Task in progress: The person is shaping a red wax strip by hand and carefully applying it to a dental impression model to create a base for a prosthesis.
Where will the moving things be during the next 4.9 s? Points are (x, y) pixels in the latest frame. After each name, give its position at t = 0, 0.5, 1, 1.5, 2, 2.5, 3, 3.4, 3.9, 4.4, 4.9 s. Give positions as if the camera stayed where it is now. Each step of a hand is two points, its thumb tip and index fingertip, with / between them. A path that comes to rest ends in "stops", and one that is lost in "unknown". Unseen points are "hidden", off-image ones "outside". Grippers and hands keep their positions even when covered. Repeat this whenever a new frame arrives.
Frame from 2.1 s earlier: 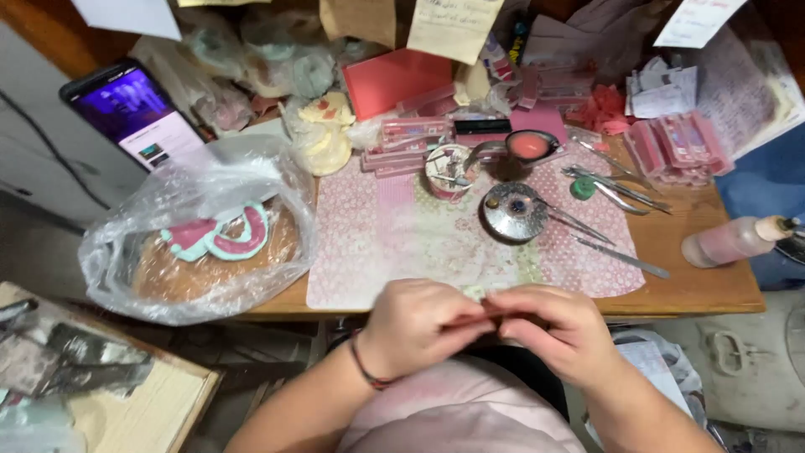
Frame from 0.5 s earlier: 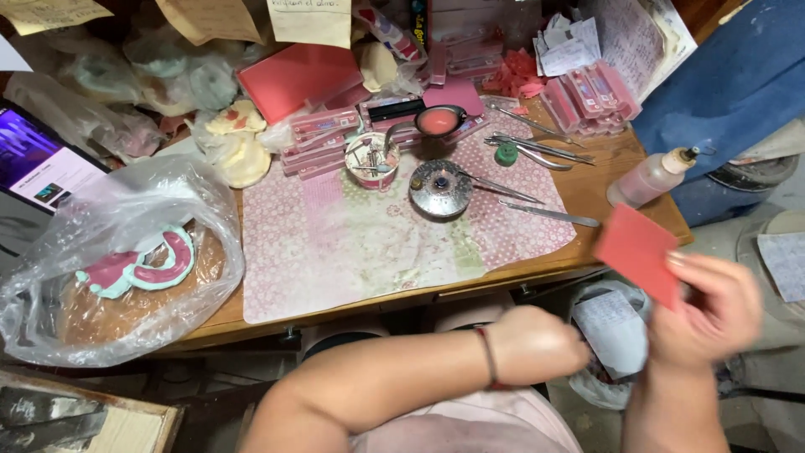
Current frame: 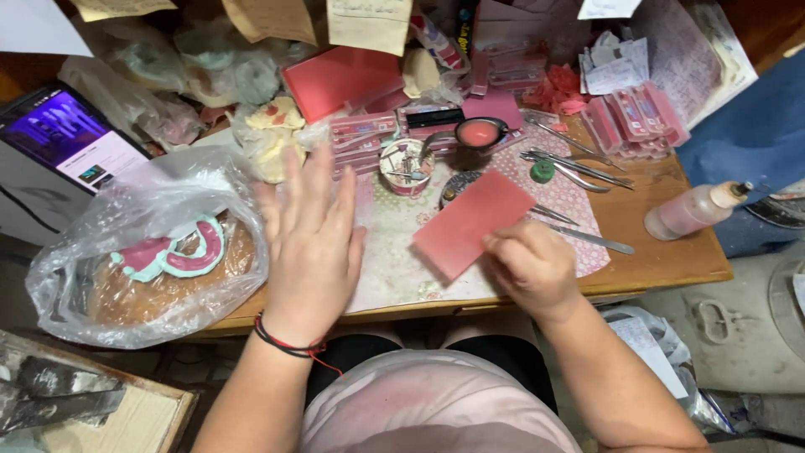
red wax sheet, folded into a strip: (474, 223) (448, 237) (457, 230) (511, 192) (540, 183) (512, 195) (453, 231) (480, 209) (540, 179) (523, 190) (439, 249)
left hand: (356, 227)/(350, 172) (362, 196)/(345, 148) (362, 205)/(362, 171) (359, 202)/(365, 177) (363, 203)/(368, 185) (362, 203)/(366, 191) (362, 204)/(366, 192) (365, 204)/(369, 193) (366, 205)/(370, 195) (363, 205)/(367, 195) (352, 203)/(359, 188)
right hand: (484, 240)/(487, 250) (463, 250)/(468, 268) (466, 245)/(472, 263) (520, 204)/(527, 221) (545, 195)/(552, 212) (519, 210)/(523, 227) (465, 247)/(474, 265) (494, 226)/(500, 243) (546, 194)/(552, 208) (529, 204)/(537, 220) (456, 272)/(458, 271)

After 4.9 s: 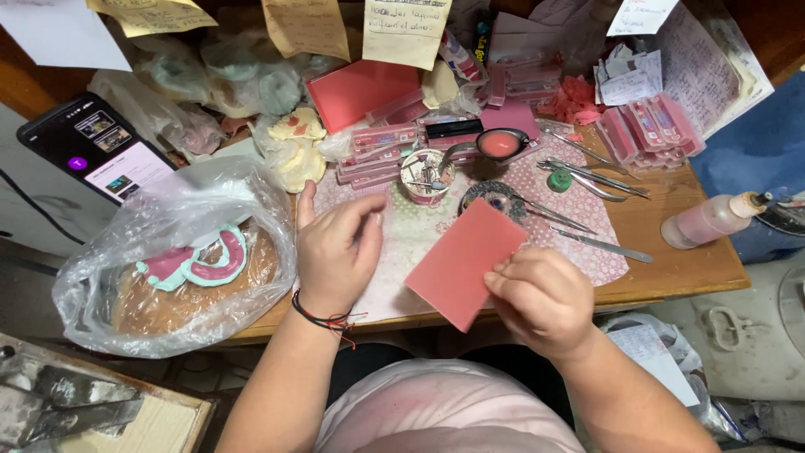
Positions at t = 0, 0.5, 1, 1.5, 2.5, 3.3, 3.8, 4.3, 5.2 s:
red wax sheet, folded into a strip: (467, 263) (445, 284) (399, 301) (397, 304) (408, 309) (443, 321) (527, 295) (543, 181) (475, 253)
left hand: (378, 216)/(385, 203) (414, 291)/(421, 261) (382, 305)/(388, 276) (385, 296)/(386, 292) (386, 311)/(380, 298) (394, 327)/(389, 314) (422, 311)/(409, 269) (475, 379)/(451, 293) (399, 302)/(384, 263)
right hand: (485, 286)/(486, 286) (446, 310)/(461, 264) (410, 281)/(405, 268) (410, 285)/(416, 288) (433, 301)/(433, 297) (485, 311)/(488, 306) (541, 322)/(557, 295) (545, 192)/(562, 214) (479, 281)/(490, 283)

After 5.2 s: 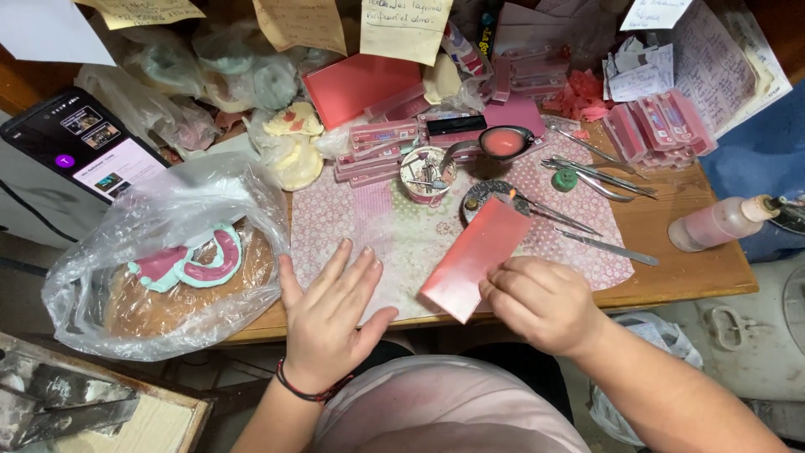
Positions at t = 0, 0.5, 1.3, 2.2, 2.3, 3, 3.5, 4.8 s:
red wax sheet, folded into a strip: (475, 258) (515, 215) (476, 254) (415, 289) (408, 289) (384, 304) (382, 308) (424, 319)
left hand: (397, 306)/(381, 266) (388, 296)/(379, 274) (383, 294)/(379, 279) (384, 295)/(379, 253) (379, 294)/(385, 256) (375, 308)/(372, 284) (375, 301)/(367, 304) (380, 325)/(377, 314)
right hand: (479, 287)/(491, 289) (518, 244)/(525, 243) (478, 285)/(492, 286) (419, 300)/(437, 281) (404, 309)/(426, 283) (398, 283)/(398, 281) (394, 294)/(405, 302) (475, 310)/(472, 300)

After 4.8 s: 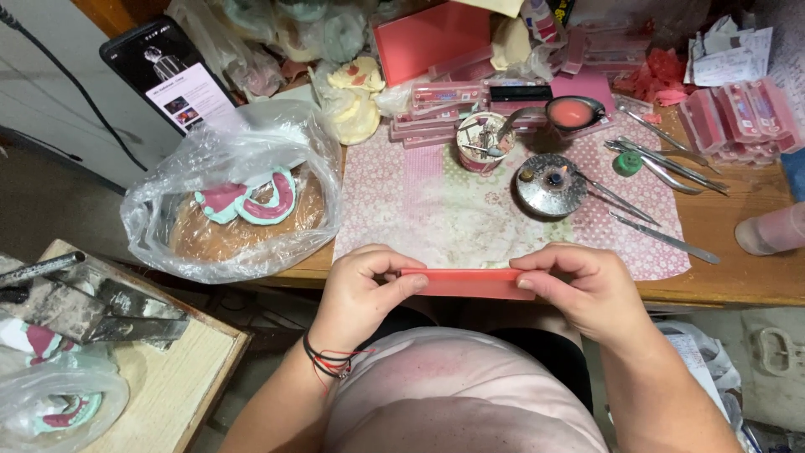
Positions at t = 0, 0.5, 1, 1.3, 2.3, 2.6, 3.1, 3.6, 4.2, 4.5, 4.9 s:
red wax sheet, folded into a strip: (468, 282) (561, 300) (626, 145) (546, 205) (576, 177) (587, 170) (600, 165) (528, 220) (450, 293) (461, 271) (433, 260)
left hand: (425, 281)/(423, 271) (469, 295)/(455, 244) (428, 245)/(426, 234) (425, 245)/(427, 236) (422, 247)/(428, 239) (421, 247)/(427, 239) (422, 249)/(428, 240) (423, 251)/(423, 237) (434, 216)/(441, 216) (393, 244)/(404, 200) (409, 256)/(418, 243)
right hand: (520, 281)/(517, 271) (569, 316)/(567, 293) (626, 150)/(639, 175) (548, 230)/(557, 230) (577, 200)/(582, 201) (584, 186)/(598, 197) (596, 177)/(610, 190) (528, 247)/(540, 247) (474, 330)/(473, 323) (474, 284)/(489, 279) (458, 253)/(455, 232)

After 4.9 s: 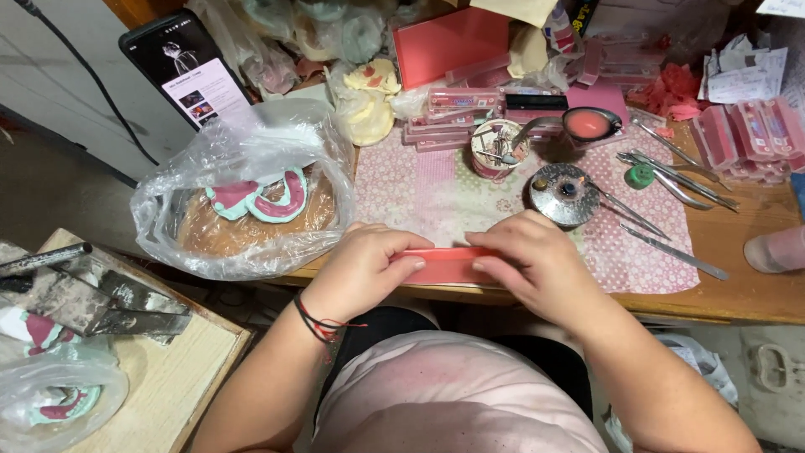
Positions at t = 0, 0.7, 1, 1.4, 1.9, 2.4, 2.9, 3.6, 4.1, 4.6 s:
red wax sheet, folded into a strip: (449, 266) (441, 264) (443, 264) (443, 263) (445, 268) (448, 269) (474, 280) (495, 278) (484, 283) (477, 280)
left hand: (425, 260)/(433, 248) (430, 258)/(427, 252) (435, 253)/(428, 258) (432, 256)/(426, 262) (431, 268)/(431, 267) (429, 275)/(426, 258) (445, 287)/(443, 270) (437, 283)/(442, 261) (443, 280)/(453, 273) (407, 275)/(434, 257)
right hand: (475, 259)/(473, 238) (461, 258)/(462, 250) (462, 255)/(465, 258) (457, 250)/(463, 263) (465, 274)/(462, 272) (476, 274)/(477, 242) (518, 285)/(511, 269) (542, 283)/(540, 265) (515, 304)/(515, 287) (525, 300)/(525, 283)

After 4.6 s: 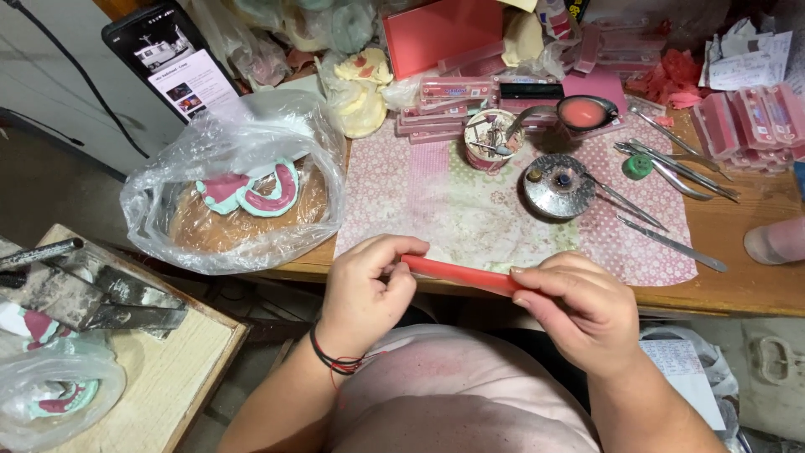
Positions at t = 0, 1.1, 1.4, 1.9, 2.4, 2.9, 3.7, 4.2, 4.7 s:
red wax sheet, folded into a strip: (468, 276) (514, 243) (601, 176) (557, 193) (628, 165) (532, 214) (525, 217) (600, 171) (600, 172)
left hand: (398, 271)/(425, 252) (465, 272)/(472, 257) (432, 254)/(436, 249) stops
right hand: (516, 295)/(516, 278) (550, 254)/(555, 237) (636, 174)/(635, 179) (589, 188)/(586, 192) (661, 158)/(662, 176) (548, 209)/(556, 216) (548, 213)/(549, 215) (627, 158)/(633, 186) (626, 162)/(630, 189)

